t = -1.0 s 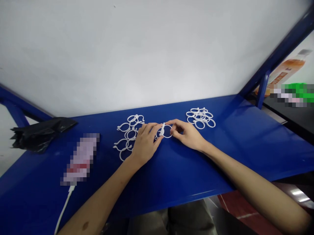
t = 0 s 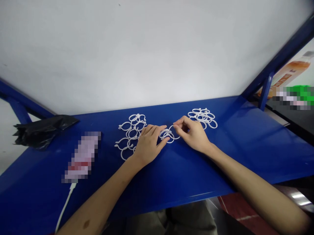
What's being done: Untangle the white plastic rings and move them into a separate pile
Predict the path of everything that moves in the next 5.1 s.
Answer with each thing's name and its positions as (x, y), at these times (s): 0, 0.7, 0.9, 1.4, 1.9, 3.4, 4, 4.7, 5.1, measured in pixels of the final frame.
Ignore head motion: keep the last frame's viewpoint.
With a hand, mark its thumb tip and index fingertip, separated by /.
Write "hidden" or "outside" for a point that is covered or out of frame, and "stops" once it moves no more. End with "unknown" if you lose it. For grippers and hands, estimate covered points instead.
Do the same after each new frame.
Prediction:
white plastic ring: (175, 132) (171, 138) (173, 138) (176, 133) (218, 114) (220, 120) (220, 120) hidden hidden
white plastic ring: (168, 137) (167, 142) (167, 142) (167, 142) (169, 139) (168, 134) (169, 143) (219, 115) (214, 120)
left hand: (167, 136)/(167, 129) (162, 133)/(166, 132) (162, 131)/(165, 134) (166, 135)/(164, 129) (167, 140)/(165, 141) (163, 130)/(163, 125) (166, 135)/(164, 137) (168, 140)/(167, 130) (169, 141)/(169, 128)
right hand: (175, 126)/(176, 127) (169, 134)/(168, 136) (171, 132)/(170, 134) (176, 126)/(171, 127) (218, 110)/(216, 111) (171, 131)/(168, 130) (170, 140)/(166, 143) (217, 111)/(215, 111) (213, 112)/(212, 113)

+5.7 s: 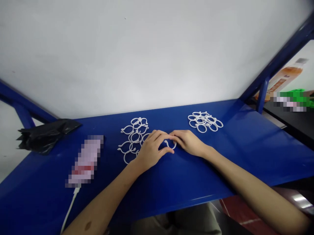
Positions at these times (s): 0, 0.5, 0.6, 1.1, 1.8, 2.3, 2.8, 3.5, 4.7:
white plastic ring: (171, 143) (174, 149) (173, 149) (189, 121) (193, 122) hidden hidden hidden hidden
white plastic ring: hidden hidden hidden hidden (171, 142) (173, 143) (173, 144) (173, 146) (203, 126)
left hand: (173, 147)/(173, 138) (172, 143)/(170, 145) (171, 143)/(170, 146) (156, 133)/(152, 128) (166, 144)/(172, 143) (165, 142)/(166, 141) (167, 140)/(168, 141) (166, 139)/(170, 138) (166, 146)/(173, 141)
right hand: (170, 137)/(168, 140) (172, 143)/(170, 145) (174, 142)/(169, 144) (191, 118)/(190, 117) (208, 115)/(208, 113) (173, 140)/(170, 135) (174, 139)/(173, 140) (173, 140)/(172, 144) (199, 120)/(195, 120)

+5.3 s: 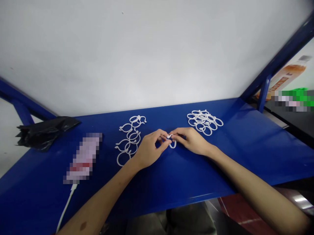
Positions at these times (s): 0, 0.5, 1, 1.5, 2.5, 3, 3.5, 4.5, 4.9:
white plastic ring: (172, 142) (169, 140) (171, 147) (204, 119) (198, 122) hidden hidden hidden hidden
white plastic ring: hidden hidden hidden hidden (160, 142) (167, 141) (169, 147) (202, 120) (200, 120)
left hand: (170, 140)/(168, 138) (166, 134)/(160, 142) (169, 137)/(164, 146) (161, 138)/(156, 137) (159, 141)/(161, 138) (164, 137)/(166, 133) (167, 140)/(166, 138) (165, 144)/(167, 138) (164, 142)/(168, 140)
right hand: (172, 136)/(169, 138) (172, 137)/(167, 136) (172, 143)/(167, 144) (208, 116)/(199, 118) (194, 117)/(191, 118) (170, 138)/(167, 137) (172, 142)/(168, 146) (200, 117)/(197, 114) (200, 115)/(196, 112)

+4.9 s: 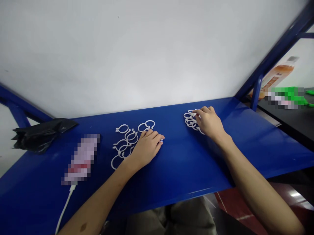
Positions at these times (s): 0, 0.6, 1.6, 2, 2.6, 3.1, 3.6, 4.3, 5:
white plastic ring: (159, 140) (169, 142) (168, 146) (187, 120) (190, 119) (186, 118) (184, 118) stops
white plastic ring: (150, 125) (150, 125) (150, 125) (150, 125) (160, 134) (160, 136) (163, 135) (162, 134) (164, 147)
white plastic ring: (143, 128) (143, 128) (143, 128) (142, 126) hidden hidden (163, 149) stops
left hand: (162, 141)/(165, 139) (165, 138)/(165, 137) (165, 135)/(164, 138) (153, 133)/(151, 128) (163, 138)/(158, 141) (160, 137)/(163, 135) (163, 135)/(166, 134) (162, 132)/(159, 133) (166, 140)/(158, 141)
right hand: (196, 114)/(192, 112) (168, 139)/(163, 138) (167, 143)/(163, 143) (187, 116)/(183, 116) (192, 115)/(191, 115) (191, 114)/(189, 111) (167, 140)/(163, 132) (166, 140)/(166, 130) (167, 144)/(164, 147)

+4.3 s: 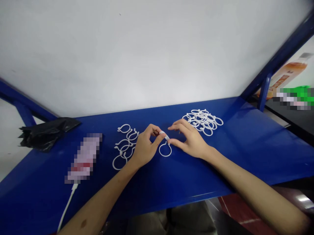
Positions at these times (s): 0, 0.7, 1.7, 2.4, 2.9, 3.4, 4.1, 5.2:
white plastic ring: (164, 135) (167, 148) (203, 118) hidden hidden hidden hidden hidden
white plastic ring: (165, 149) (165, 149) (167, 148) (171, 144) (170, 142) (170, 148) (194, 115) hidden
white plastic ring: hidden hidden hidden hidden hidden hidden (144, 130) (169, 137)
left hand: (163, 133)/(161, 134) (168, 141)/(160, 142) (169, 153)/(172, 137) (169, 138)/(168, 138) (167, 135)/(162, 137) (165, 140)/(163, 142) (157, 137)/(157, 135) (167, 137)/(164, 141)
right hand: (168, 141)/(168, 131) (169, 145)/(166, 148) (198, 111)/(198, 110) (169, 139)/(166, 144) (172, 136)/(167, 135) (171, 143)/(166, 146) (192, 111)/(192, 110) (169, 135)/(168, 137)

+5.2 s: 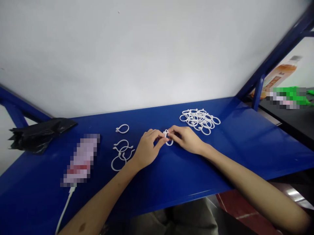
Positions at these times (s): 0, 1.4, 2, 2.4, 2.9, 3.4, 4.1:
white plastic ring: (168, 137) (168, 143) (203, 108) (205, 114) hidden hidden hidden
white plastic ring: hidden hidden hidden (168, 145) (166, 137) (170, 139) (167, 136)
left hand: (167, 137)/(163, 141) (162, 136)/(157, 137) (165, 145)/(161, 138) (171, 151)/(171, 136) (169, 143)/(166, 132) (165, 135)/(167, 128) (163, 131)/(160, 135)
right hand: (169, 135)/(167, 136) (170, 139)/(165, 140) (207, 105)/(203, 104) (203, 111)/(202, 111) (173, 134)/(166, 128) (170, 133)/(170, 134) (169, 136)/(164, 132)

